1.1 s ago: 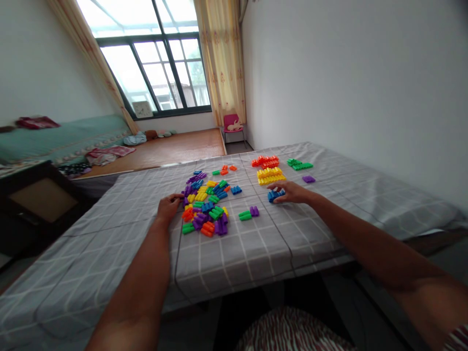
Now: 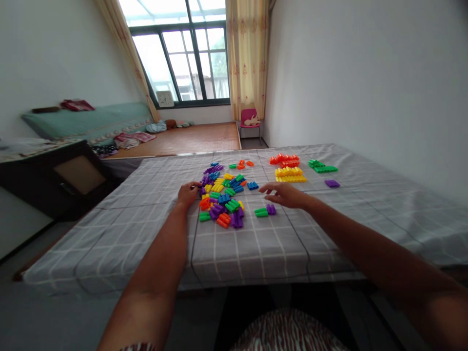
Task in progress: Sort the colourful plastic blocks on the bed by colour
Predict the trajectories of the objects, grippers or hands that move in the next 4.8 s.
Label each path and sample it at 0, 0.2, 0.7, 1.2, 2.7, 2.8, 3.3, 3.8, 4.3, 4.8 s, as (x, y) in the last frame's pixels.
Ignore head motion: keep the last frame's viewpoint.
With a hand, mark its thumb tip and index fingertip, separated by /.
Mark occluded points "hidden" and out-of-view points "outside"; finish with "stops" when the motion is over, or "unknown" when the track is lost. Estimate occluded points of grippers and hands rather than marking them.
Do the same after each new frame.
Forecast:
purple plastic block: (237, 220) (237, 218) (249, 200) (253, 191) (253, 182) (258, 179) (344, 174) (340, 180) stops
left hand: (197, 188)/(202, 185) (197, 189)/(202, 185) (198, 189)/(203, 185) (198, 188)/(203, 185) (210, 180)/(213, 178) (204, 180)/(207, 177) (192, 183)/(196, 180) (194, 185)/(198, 183) (196, 186)/(200, 185) (198, 188)/(203, 186)
right hand: (267, 197)/(258, 193) (233, 228)/(222, 217) (252, 207)/(240, 195) (253, 190)/(248, 188) (248, 180)/(248, 181) (259, 179)/(256, 177) (341, 173)/(345, 172) (340, 179)/(341, 179) (353, 173)/(352, 174) (245, 183)/(243, 180)

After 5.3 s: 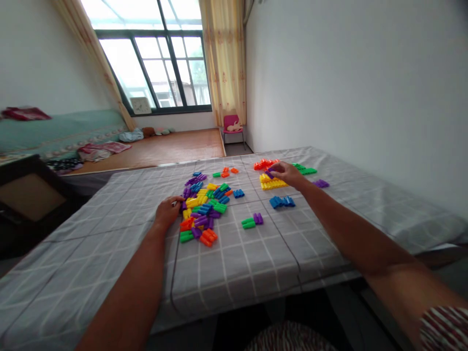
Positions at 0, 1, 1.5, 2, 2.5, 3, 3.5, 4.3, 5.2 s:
purple plastic block: (271, 175) (323, 180) (323, 180) (326, 180) stops
purple plastic block: hidden hidden hidden hidden hidden (198, 181) (202, 181) (227, 182) (336, 172)
left hand: (180, 202)/(185, 200) (180, 201)/(183, 200) (179, 201)/(183, 200) (180, 202)/(184, 200) (179, 201)/(184, 197) (185, 204)/(193, 200) (168, 201)/(175, 195) (164, 204)/(171, 199) (168, 203)/(172, 200)
right hand: (270, 173)/(270, 169) (320, 178)/(323, 177) (319, 182)/(320, 176) (324, 178)/(324, 176) (291, 169)/(287, 165) (202, 180)/(197, 177) (202, 185)/(203, 184) (223, 184)/(225, 185) (330, 172)/(332, 170)

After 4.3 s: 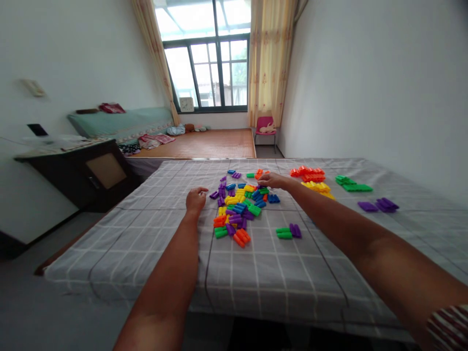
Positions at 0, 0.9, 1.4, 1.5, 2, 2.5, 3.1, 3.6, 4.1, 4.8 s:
purple plastic block: (262, 183) (404, 194) (390, 196) (391, 196) (395, 197) (393, 199) stops
purple plastic block: (237, 175) (237, 175) (237, 175) (237, 175) (237, 175) (237, 175) (237, 175) (238, 177) (254, 166) (370, 199)
left hand: (202, 194)/(207, 190) (205, 194)/(208, 192) (205, 194)/(207, 192) (205, 194)/(207, 192) (206, 194)/(208, 192) (208, 195)/(212, 193) (210, 196)/(215, 193) (212, 195)/(217, 193) (209, 194)/(214, 192) (210, 193)/(212, 191)
right hand: (258, 184)/(259, 186) (394, 192)/(397, 191) (382, 197)/(383, 193) (382, 198)/(383, 194) (384, 197)/(386, 192) (370, 184)/(366, 177) (246, 180)/(237, 175) (239, 182)/(238, 177) (253, 171)/(253, 167) (361, 201)/(369, 197)

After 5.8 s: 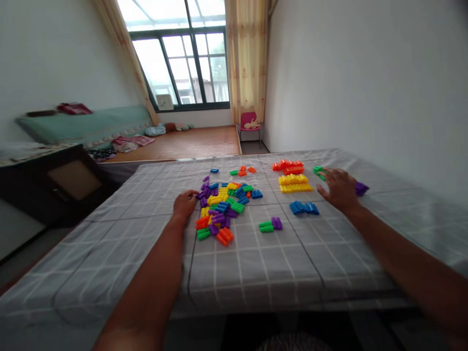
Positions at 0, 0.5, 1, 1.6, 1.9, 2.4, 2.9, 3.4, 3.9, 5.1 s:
right hand: (317, 185)/(317, 173) (217, 215)/(208, 208) (212, 194)/(204, 193) (229, 203)/(225, 199) (241, 213)/(234, 212) (231, 203)/(226, 196) (230, 207)/(229, 205) (230, 194)/(232, 191) (247, 203)/(245, 201) (258, 208)/(252, 198)

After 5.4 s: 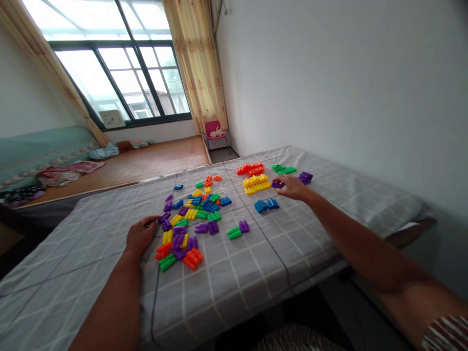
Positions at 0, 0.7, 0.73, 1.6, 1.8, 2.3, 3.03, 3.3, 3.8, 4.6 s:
purple plastic block: (278, 183) (313, 186) stops
purple plastic block: (213, 228) (213, 228) (213, 228) (213, 229) (216, 225) (300, 189) (307, 186) stops
purple plastic block: (201, 229) (201, 229) (201, 229) (201, 229) (201, 229) (201, 229) (201, 229) (201, 229) (203, 232) (305, 187)
left hand: (156, 222)/(159, 218) (155, 222)/(159, 218) (155, 222)/(159, 218) (157, 224)/(163, 218) (157, 223)/(163, 218) (156, 221)/(160, 217) (157, 223)/(161, 217) (156, 224)/(162, 218) (174, 239)/(177, 231) (188, 225)/(194, 218)
right hand: (276, 191)/(273, 185) (311, 189)/(314, 185) (311, 189)/(314, 185) (215, 237)/(208, 227) (217, 230)/(211, 227) (296, 192)/(295, 190) (308, 188)/(300, 183) (255, 202)/(248, 200) (206, 237)/(199, 234) (301, 192)/(303, 189)

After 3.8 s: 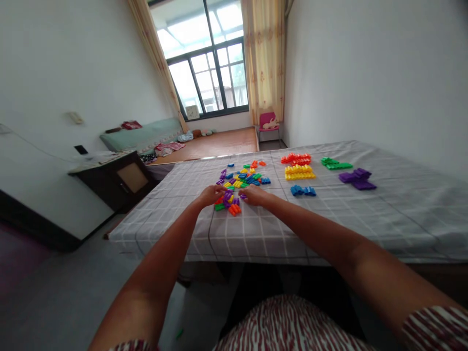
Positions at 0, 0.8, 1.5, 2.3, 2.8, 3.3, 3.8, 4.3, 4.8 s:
purple plastic block: (242, 196) (353, 183) (350, 186) (350, 186) hidden hidden hidden hidden hidden
purple plastic block: hidden hidden (234, 202) (228, 201) (309, 178) (366, 180) stops
left hand: (224, 194)/(225, 190) (233, 188)/(237, 185) (215, 182)/(219, 180) (214, 190)/(218, 186) (212, 188)/(215, 187) (212, 188)/(213, 188) (212, 189)/(213, 189) (211, 191)/(215, 189) (209, 192)/(214, 188)
right hand: (244, 199)/(239, 197) (346, 187)/(350, 185) (268, 188)/(266, 187) (227, 205)/(229, 200) (309, 180)/(307, 177) (369, 179)/(369, 180) (373, 178)/(372, 181) (388, 160)/(379, 155) (233, 191)/(233, 188)

